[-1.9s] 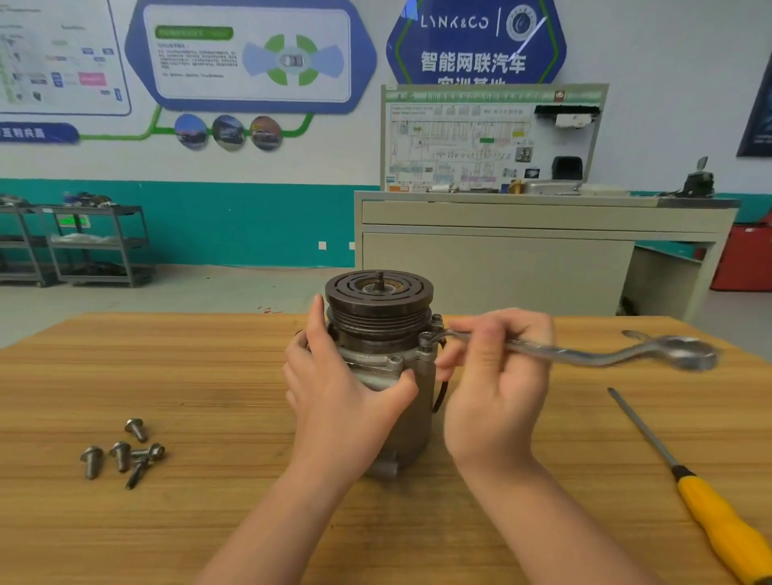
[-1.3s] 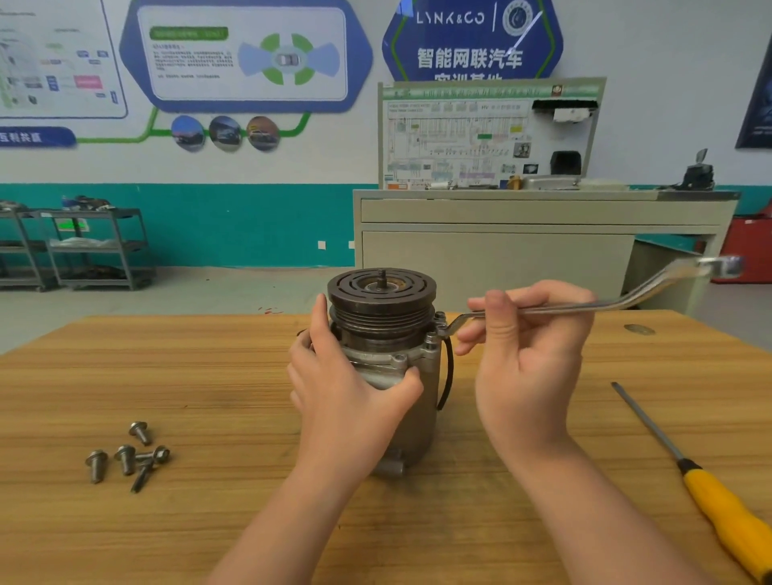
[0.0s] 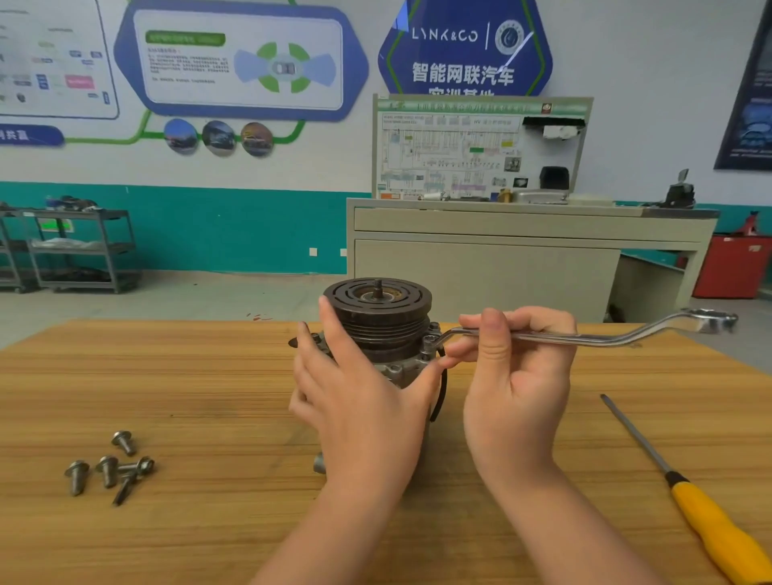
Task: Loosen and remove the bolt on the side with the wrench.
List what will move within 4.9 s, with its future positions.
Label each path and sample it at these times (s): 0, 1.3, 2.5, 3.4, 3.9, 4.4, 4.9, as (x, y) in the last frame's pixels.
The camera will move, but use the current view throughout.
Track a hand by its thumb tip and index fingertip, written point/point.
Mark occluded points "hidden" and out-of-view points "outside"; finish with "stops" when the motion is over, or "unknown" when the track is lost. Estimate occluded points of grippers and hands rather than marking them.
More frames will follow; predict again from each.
silver offset ring wrench: (577, 340) (565, 302) (572, 333) (548, 339) (556, 343) (555, 352) (379, 419)
metal compressor with pulley: (379, 376) (379, 374) (373, 379) (377, 382) (379, 379) (379, 379) (361, 373)
left hand: (448, 350)/(318, 297) (451, 352)/(346, 276) (445, 335)/(431, 345) (205, 414)/(163, 425) (407, 398)/(355, 334) (431, 373)/(330, 303) (366, 370)/(334, 301)
right hand: (498, 310)/(508, 313) (534, 276)/(525, 289) (564, 304)/(549, 305) (536, 313)/(528, 317) (529, 324)/(564, 306) (506, 316)/(511, 308) (357, 359)/(373, 356)

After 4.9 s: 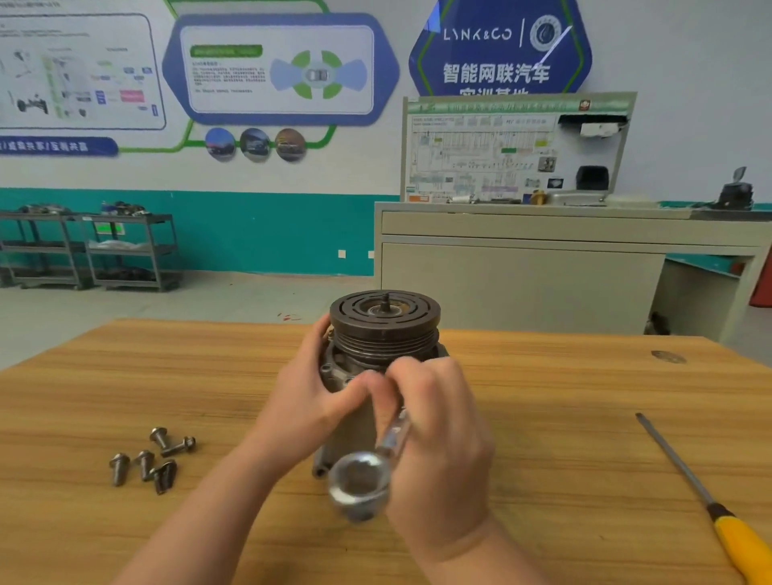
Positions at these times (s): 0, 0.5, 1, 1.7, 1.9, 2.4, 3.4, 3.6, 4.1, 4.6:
silver offset ring wrench: (393, 437) (559, 324) (481, 398) (536, 361) (570, 315) (413, 388) (458, 325) (383, 350) (570, 382) (472, 364)
metal compressor with pulley: (381, 384) (385, 398) (384, 399) (383, 401) (382, 400) (376, 401) (380, 401) (377, 402) (380, 400) (383, 399)
left hand: (384, 382)/(356, 311) (402, 397)/(348, 301) (407, 401)/(345, 312) (405, 411)/(339, 312) (407, 406)/(353, 315) (402, 403)/(358, 318) (402, 410)/(350, 316) (393, 401)/(361, 329) (405, 403)/(352, 314) (409, 405)/(357, 318)
right hand: (373, 375)/(389, 372) (544, 296)/(534, 306) (421, 359)/(421, 370) (513, 335)/(502, 330) (532, 248)/(500, 301) (361, 330)/(396, 377) (396, 318)/(413, 346) (363, 348)/(386, 352) (544, 346)/(510, 360) (412, 343)/(421, 359)

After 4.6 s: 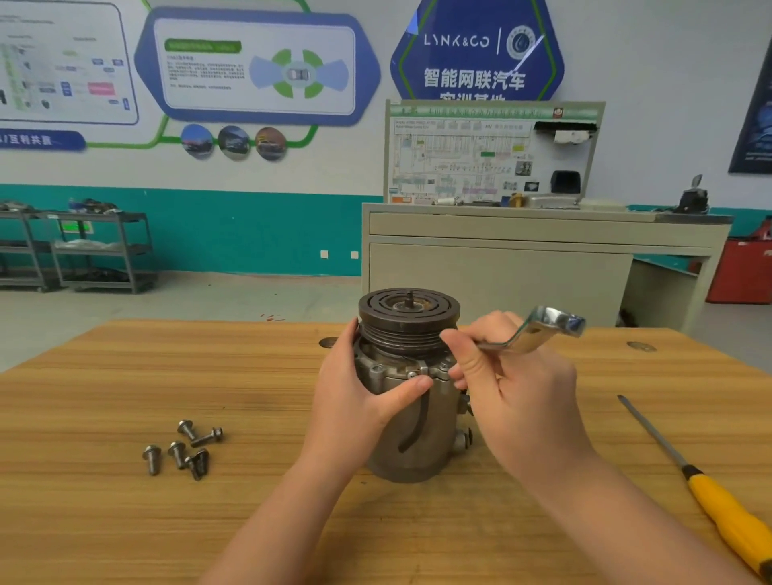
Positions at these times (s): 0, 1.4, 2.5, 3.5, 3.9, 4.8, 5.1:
silver offset ring wrench: (504, 345) (461, 322) (524, 346) (541, 350) (577, 372) (588, 318) (579, 273)
right hand: (458, 328)/(454, 344) (424, 323)/(442, 334) (460, 329)/(463, 351) (476, 326)/(468, 348) (544, 340)/(526, 350) (563, 288)/(579, 255) (552, 220)/(549, 306)

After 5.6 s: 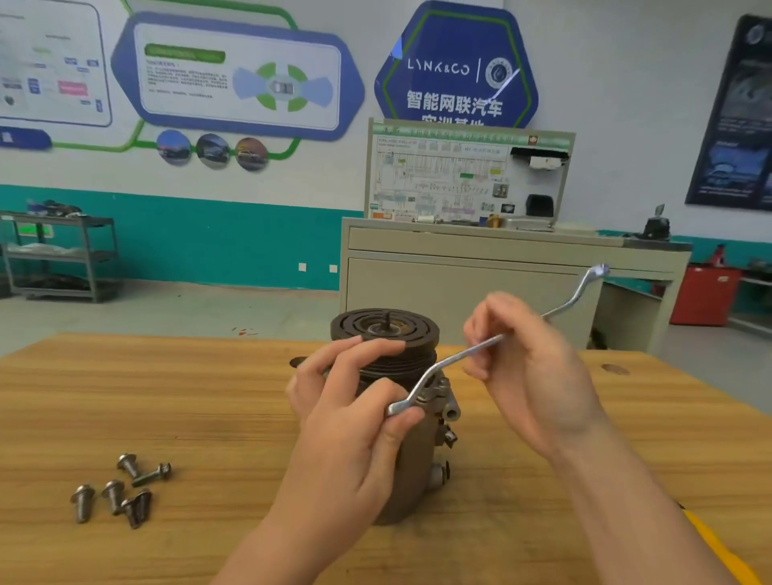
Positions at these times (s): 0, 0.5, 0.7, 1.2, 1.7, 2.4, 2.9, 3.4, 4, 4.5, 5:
silver offset ring wrench: (497, 339) (573, 379) (572, 397) (562, 432) (515, 378) (585, 347) (543, 414) (580, 373) (445, 487) (579, 327) (526, 409)
left hand: (412, 394)/(411, 412) (357, 361)/(312, 318) (349, 368)/(322, 331) (351, 366)/(329, 331) (350, 369)/(330, 334) (347, 369)/(336, 339) (347, 371)/(332, 340) (344, 367)/(335, 338) (421, 414)/(348, 338) (399, 394)/(356, 331) (357, 367)/(344, 332)
right hand: (488, 295)/(489, 339) (509, 343)/(545, 387) (501, 358)/(529, 403) (483, 370)/(514, 422) (446, 331)/(464, 395) (500, 307)/(546, 351) (455, 353)/(480, 414) (514, 319)/(538, 365) (409, 388)/(430, 445) (512, 287)/(543, 331) (445, 355)/(489, 410)

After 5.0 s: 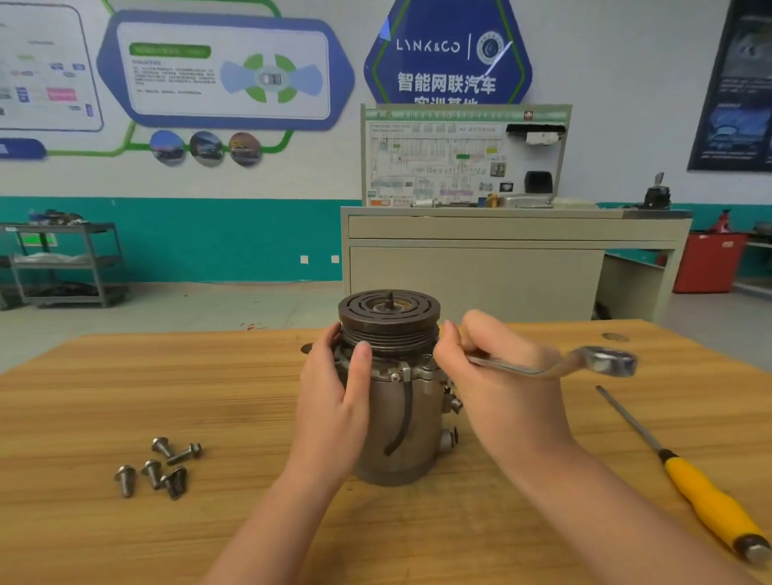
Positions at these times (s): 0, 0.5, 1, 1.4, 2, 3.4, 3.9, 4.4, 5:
silver offset ring wrench: (519, 368) (547, 363) (554, 344) (430, 439) (511, 321) (542, 332) (558, 364) (557, 342) (514, 411)
left hand: (365, 344)/(350, 315) (417, 385)/(355, 316) (421, 388)/(348, 317) (416, 384)/(338, 316) (434, 407)/(337, 309) (427, 376)/(344, 320) (414, 371)/(337, 320) (432, 389)/(350, 320) (432, 391)/(349, 319)
right hand: (444, 327)/(484, 370) (474, 339)/(506, 358) (463, 316)/(493, 356) (418, 363)/(420, 400) (472, 302)/(495, 314) (478, 312)/(514, 333) (465, 319)/(492, 358) (465, 317)/(502, 347) (446, 336)/(474, 373)

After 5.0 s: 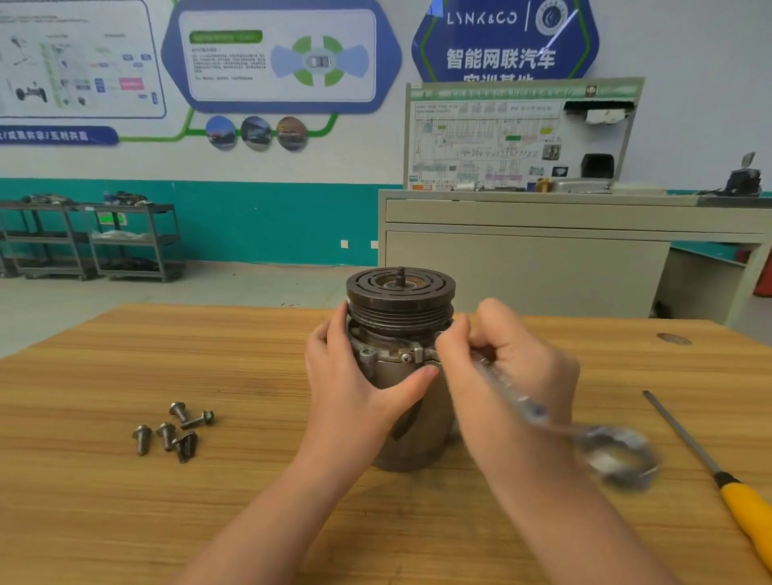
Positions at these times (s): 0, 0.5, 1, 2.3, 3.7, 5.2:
silver offset ring wrench: (525, 406) (563, 322) (540, 404) (545, 322) (565, 336) (564, 321)
left hand: (439, 378)/(357, 295) (438, 380)/(357, 296) (439, 377)/(357, 293) (434, 376)/(355, 290) (439, 376)/(340, 300) (430, 371)/(356, 312)
right hand: (453, 316)/(479, 359) (493, 292)/(535, 319) (458, 310)/(487, 352) (486, 305)/(512, 323) (497, 308)/(531, 334) (516, 276)/(528, 302)

